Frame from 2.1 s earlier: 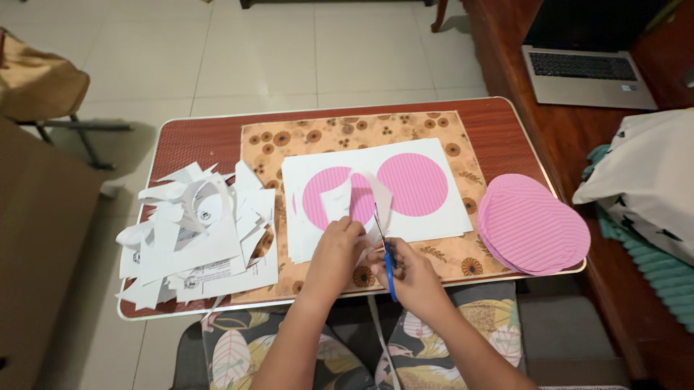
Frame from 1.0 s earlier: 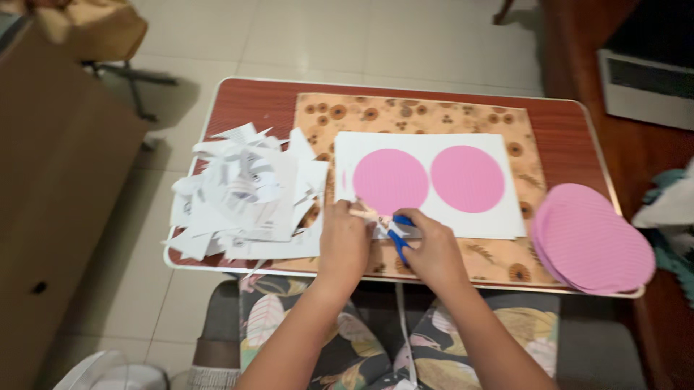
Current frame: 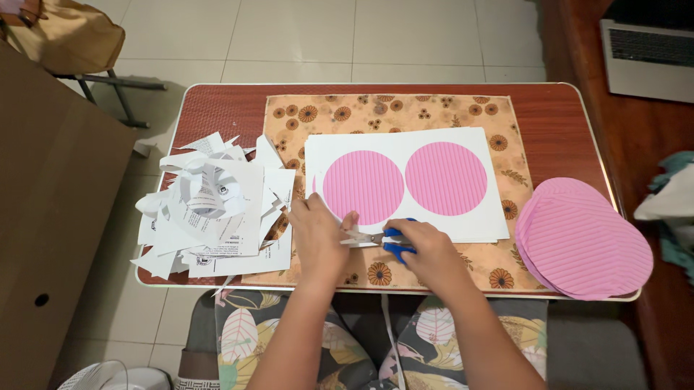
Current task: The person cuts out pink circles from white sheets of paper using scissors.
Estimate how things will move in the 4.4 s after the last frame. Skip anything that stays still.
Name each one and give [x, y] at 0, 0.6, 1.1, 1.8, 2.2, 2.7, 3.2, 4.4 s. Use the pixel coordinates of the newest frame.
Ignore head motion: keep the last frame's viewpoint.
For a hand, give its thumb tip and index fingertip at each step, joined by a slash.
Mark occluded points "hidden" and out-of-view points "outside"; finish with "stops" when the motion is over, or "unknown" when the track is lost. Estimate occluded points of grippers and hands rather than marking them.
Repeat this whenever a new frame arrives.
blue-handled scissors: [382, 239] [393, 234] [381, 232] [354, 235] [371, 230] [398, 239] [451, 263] [417, 303]
white sheet with pink circle print: [404, 185] [404, 185] [404, 185] [397, 189] [403, 189] [400, 202] [393, 220] [366, 193]
left hand: [354, 216]/[317, 205] [320, 213]/[308, 206] [324, 230]/[300, 196] [339, 247]/[313, 183] [345, 247]/[319, 188] [344, 231]/[335, 223] [332, 250]/[327, 246] [311, 235]/[307, 217]
right hand: [401, 253]/[390, 224] [406, 243]/[397, 226] [376, 243]/[384, 225] [344, 249]/[353, 224] [359, 236]/[367, 220] [385, 256]/[393, 238] [433, 273]/[431, 269] [411, 325]/[415, 328]

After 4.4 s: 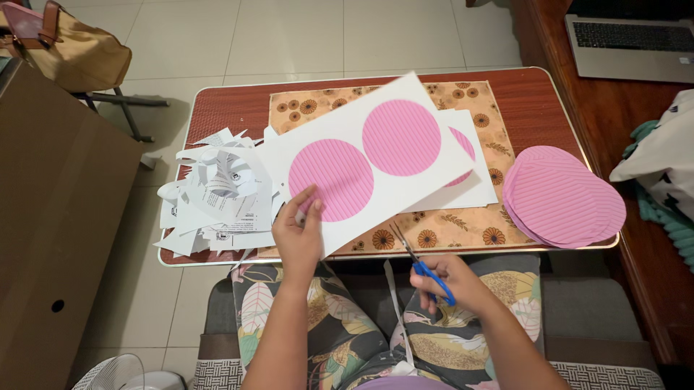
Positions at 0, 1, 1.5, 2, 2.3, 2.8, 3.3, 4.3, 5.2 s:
blue-handled scissors: [416, 262] [412, 254] [411, 252] [410, 252] [408, 250] [411, 246] [411, 247] [412, 243] [410, 237]
white sheet with pink circle print: [365, 161] [371, 159] [382, 167] [386, 169] [386, 168] [395, 175] [391, 182] [396, 185] [395, 188]
left hand: [319, 203]/[315, 188] [324, 207]/[315, 191] [329, 211]/[322, 194] [331, 212]/[323, 194] [331, 212]/[322, 193] [339, 215]/[328, 196] [346, 219]/[332, 192] [345, 222]/[330, 191] [345, 225]/[332, 194]
right hand: [412, 280]/[416, 285] [405, 275]/[406, 275] [404, 269]/[404, 273] [401, 266]/[404, 276] [398, 265]/[402, 274] [399, 262]/[402, 272] [397, 260]/[401, 269] [398, 254]/[396, 260] [395, 249]/[396, 256]

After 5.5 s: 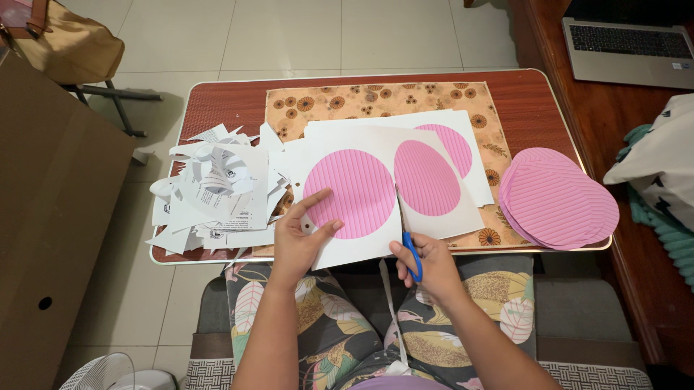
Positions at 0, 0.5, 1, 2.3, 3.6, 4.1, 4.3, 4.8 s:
blue-handled scissors: [406, 232] [405, 233] [406, 228] [412, 219] [403, 192] [404, 189] [412, 187] [446, 173]
white sheet with pink circle print: [393, 187] [392, 188] [394, 191] [398, 203] [382, 204] [355, 207] [361, 206] [391, 166]
left hand: [342, 224]/[328, 192] [342, 224]/[329, 192] [342, 227]/[331, 193] [349, 232]/[342, 200] [345, 234]/[341, 202] [342, 235]/[338, 202] [346, 232]/[339, 193] [331, 187]/[306, 150]
right hand: [392, 246]/[391, 252] [391, 245]/[392, 254] [392, 241]/[393, 251] [398, 228]/[401, 244] [390, 202]/[396, 219] [392, 200]/[392, 212] [393, 204]/[392, 200] [421, 180]/[423, 169]

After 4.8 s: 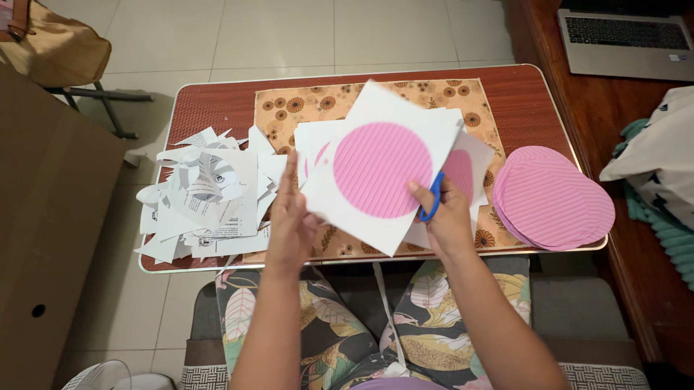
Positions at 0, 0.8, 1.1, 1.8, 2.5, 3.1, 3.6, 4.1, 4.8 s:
blue-handled scissors: [439, 177] [409, 184] [433, 182] [426, 190] [416, 208] stops
white sheet with pink circle print: [383, 170] [355, 198] [369, 187] [367, 193] [357, 171] stops
left hand: [319, 196]/[294, 156] [354, 234]/[349, 218] [349, 226]/[338, 207] [344, 191]/[330, 170] [326, 175]/[322, 164] stops
right hand: [413, 185]/[416, 173] [389, 193]/[390, 200] [405, 192]/[408, 186] [401, 206]/[410, 188] [401, 227]/[401, 207] [400, 227]/[399, 213] [401, 226]/[399, 211] [403, 225]/[399, 212] [402, 225]/[397, 222]

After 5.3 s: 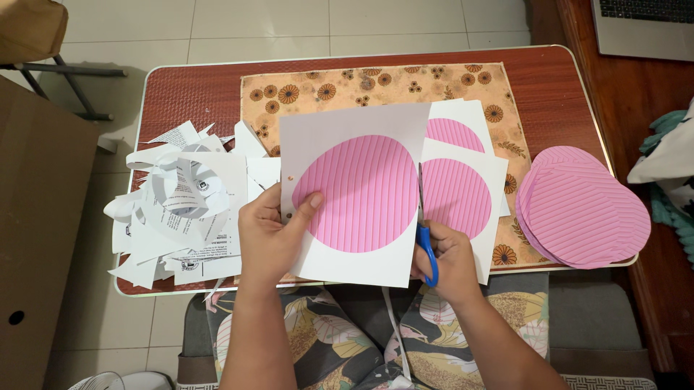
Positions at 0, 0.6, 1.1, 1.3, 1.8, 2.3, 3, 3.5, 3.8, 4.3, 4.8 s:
blue-handled scissors: [422, 225] [422, 225] [419, 224] [418, 224] [414, 226] [413, 226] [414, 226] [416, 223] [426, 218] [421, 209] [469, 177]
white sheet with pink circle print: [356, 194] [354, 198] [351, 199] [349, 199] [345, 203] [345, 204] [347, 208] [351, 207] [369, 188] [361, 148] [385, 169]
left hand: [318, 199]/[314, 182] [317, 202]/[314, 184] [314, 202]/[311, 187] [313, 202]/[310, 190] [308, 202]/[305, 189] [309, 204]/[307, 191] [312, 208]/[310, 192] [309, 213]/[310, 190] [269, 291]/[327, 204] [373, 204]/[374, 203] [365, 225]/[354, 193]
right hand: [412, 245]/[404, 237] [407, 245]/[403, 238] [406, 245]/[404, 240] [406, 245]/[404, 242] [405, 250]/[402, 244] [403, 248]/[403, 246] [403, 250]/[402, 245] [407, 247]/[404, 242] [409, 233]/[407, 229] [403, 226]/[407, 222] [428, 191]/[442, 185]

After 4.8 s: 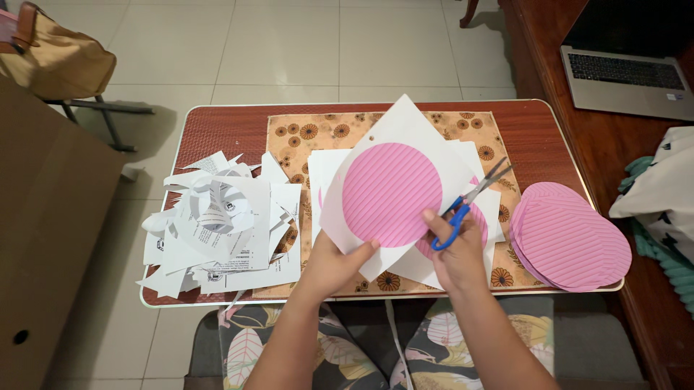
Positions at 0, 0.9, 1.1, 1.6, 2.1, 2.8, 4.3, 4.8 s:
blue-handled scissors: [464, 203] [471, 212] [469, 211] [416, 231] [407, 249] [417, 235] [428, 225] [427, 226]
white sheet with pink circle print: [391, 194] [407, 186] [405, 187] [363, 166] [354, 170] [360, 165] [374, 196] [372, 195]
left hand: [374, 241]/[364, 214] [394, 217]/[397, 221] [397, 215]/[398, 218] [375, 203]/[387, 217] [368, 204]/[364, 207] [370, 206]/[363, 204] [401, 234]/[402, 240] [399, 233]/[400, 233]
right hand: [429, 214]/[441, 209] [431, 219]/[445, 220] [427, 222]/[441, 217] [415, 257]/[407, 251] [409, 273]/[409, 280] [418, 257]/[412, 261] [411, 246]/[409, 242] [411, 243]/[408, 240]

